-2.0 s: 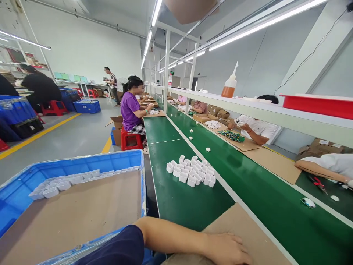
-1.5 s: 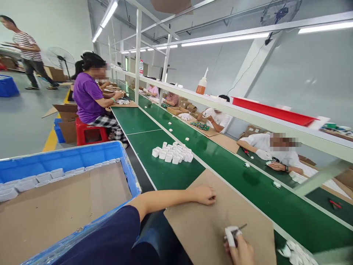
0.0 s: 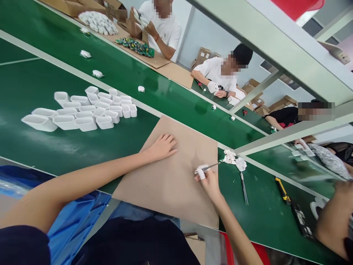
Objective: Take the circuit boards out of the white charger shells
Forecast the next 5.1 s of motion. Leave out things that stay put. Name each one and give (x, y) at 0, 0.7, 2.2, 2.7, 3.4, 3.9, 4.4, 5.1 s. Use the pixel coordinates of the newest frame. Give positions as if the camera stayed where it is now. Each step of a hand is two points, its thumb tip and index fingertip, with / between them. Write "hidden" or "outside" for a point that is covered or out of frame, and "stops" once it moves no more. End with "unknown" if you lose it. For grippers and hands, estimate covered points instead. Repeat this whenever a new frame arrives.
metal tweezers: (209, 167) (206, 153) (193, 156) (203, 162) (204, 148) (203, 151) stops
white charger shell: (126, 111) (126, 111) (126, 111) (126, 111) (127, 110) (138, 114) (151, 119) (161, 136)
white charger shell: (133, 110) (133, 110) (133, 110) (133, 110) (133, 110) (140, 119) (134, 121) (134, 121)
green circuit board with white cap: (141, 89) (141, 89) (141, 89) (141, 89) (141, 89) (187, 105) (165, 145) (170, 153)
green circuit board with white cap: (98, 74) (98, 74) (98, 74) (98, 74) (98, 74) (98, 74) (98, 74) (167, 125)
left hand: (176, 150)/(177, 143) (176, 150)/(177, 143) (176, 151)/(176, 143) (162, 131)/(162, 128) (133, 114)/(134, 114) (139, 119)/(141, 122) (152, 122)/(153, 123) (160, 140)/(166, 133)
right hand: (201, 168)/(199, 172) (200, 161)/(200, 166) (190, 167)/(188, 169) (192, 167)/(189, 171) (201, 159)/(201, 163) (189, 116)/(190, 112) (173, 157)/(170, 151) (176, 141)/(175, 140)

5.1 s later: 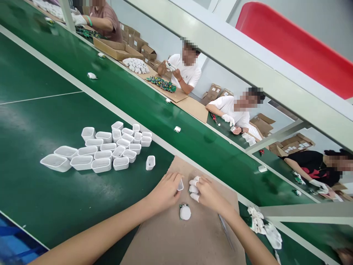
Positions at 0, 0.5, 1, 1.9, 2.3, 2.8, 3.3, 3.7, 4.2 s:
white charger shell: (179, 184) (178, 180) (191, 192) (195, 229) (206, 236) (207, 255) (206, 254) (205, 255) (205, 250)
green circuit board with white cap: (177, 129) (187, 134) (198, 144) (323, 262) (258, 246) (213, 264) (210, 263) (209, 262) (207, 255)
left hand: (176, 189)/(185, 182) (175, 185)/(181, 173) (190, 198)/(193, 182) (202, 234)/(205, 223) (198, 241)/(213, 219) (209, 259)/(214, 239) (209, 261)/(217, 238) (208, 263)/(217, 238) (207, 259)/(216, 237)
right hand: (194, 192)/(193, 190) (181, 133)/(182, 130) unknown

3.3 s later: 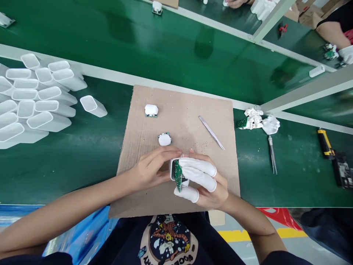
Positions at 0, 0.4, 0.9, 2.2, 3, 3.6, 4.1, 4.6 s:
white charger shell: (176, 169) (176, 169) (177, 165) (175, 169) (181, 146) (186, 54) (229, 80) (229, 80)
white charger shell: (93, 106) (93, 106) (93, 106) (93, 106) (93, 106) (106, 105) (125, 107) (150, 159)
green circuit board with white cap: (179, 175) (179, 175) (182, 170) (175, 168) hidden hidden hidden hidden
green circuit board with white cap: (6, 20) (6, 20) (6, 20) (6, 20) (6, 20) (6, 20) (65, 7) (189, 171)
left hand: (180, 172)/(185, 155) (181, 174)/(186, 154) (181, 170)/(186, 153) (178, 185)/(190, 151) (165, 153)/(173, 126) (106, 108)/(106, 99) (132, 117)/(128, 102) (171, 164)/(153, 149)
right hand: (177, 191)/(184, 171) (176, 189)/(184, 171) (177, 183)/(184, 166) (183, 178)/(178, 170) (188, 148)/(189, 146) (172, 65)/(170, 53) (111, 51)/(114, 47) (205, 179)/(200, 144)

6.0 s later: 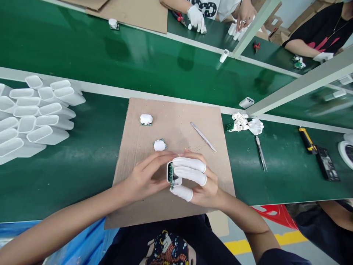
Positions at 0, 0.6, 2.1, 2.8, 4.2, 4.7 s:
white charger shell: (173, 173) (172, 168) (173, 165) (174, 165) (161, 180) (164, 175)
green circuit board with white cap: (173, 175) (172, 171) (176, 164) (178, 165) (169, 183) (170, 177)
left hand: (175, 175)/(177, 159) (174, 170)/(177, 155) (174, 167)/(181, 155) (176, 169)/(182, 154) (158, 198)/(171, 174) (164, 191)/(175, 167)
right hand: (173, 187)/(175, 174) (171, 189)/(181, 148) (183, 164)/(173, 164) (182, 161)/(176, 164) (186, 181)/(178, 186) (181, 182)/(174, 182)

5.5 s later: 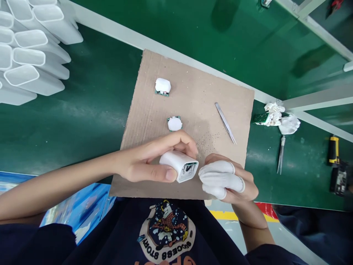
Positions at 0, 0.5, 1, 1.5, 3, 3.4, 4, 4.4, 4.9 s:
white charger shell: (180, 166) (181, 166) (184, 170) (189, 169) (191, 171) (191, 169) (193, 167) (187, 170) (185, 154)
green circuit board with white cap: (188, 169) (188, 168) (189, 172) (195, 173) (195, 174) (195, 171) (196, 170) (189, 172) hidden
left hand: (182, 184)/(194, 156) (178, 185)/(194, 158) (181, 187)/(198, 161) (185, 191)/(201, 165) (180, 170)/(205, 157) (182, 168)/(206, 156) (187, 170)/(203, 156) (183, 169)/(191, 166) (183, 153)/(197, 142)
right hand: (204, 186)/(199, 183) (235, 127)/(234, 129) (203, 181)/(200, 172) (205, 178)/(198, 182) (235, 135)/(231, 148) unknown

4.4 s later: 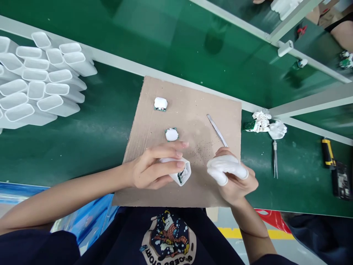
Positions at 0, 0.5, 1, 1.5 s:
white charger shell: (179, 171) (178, 158) (203, 70) (211, 74)
left hand: (178, 172)/(183, 168) (179, 159)/(189, 149) (98, 78)/(91, 56) (85, 72)/(96, 72)
right hand: (207, 168)/(212, 171) (201, 148)/(200, 138) (203, 71)/(208, 69) (157, 101)/(169, 99)

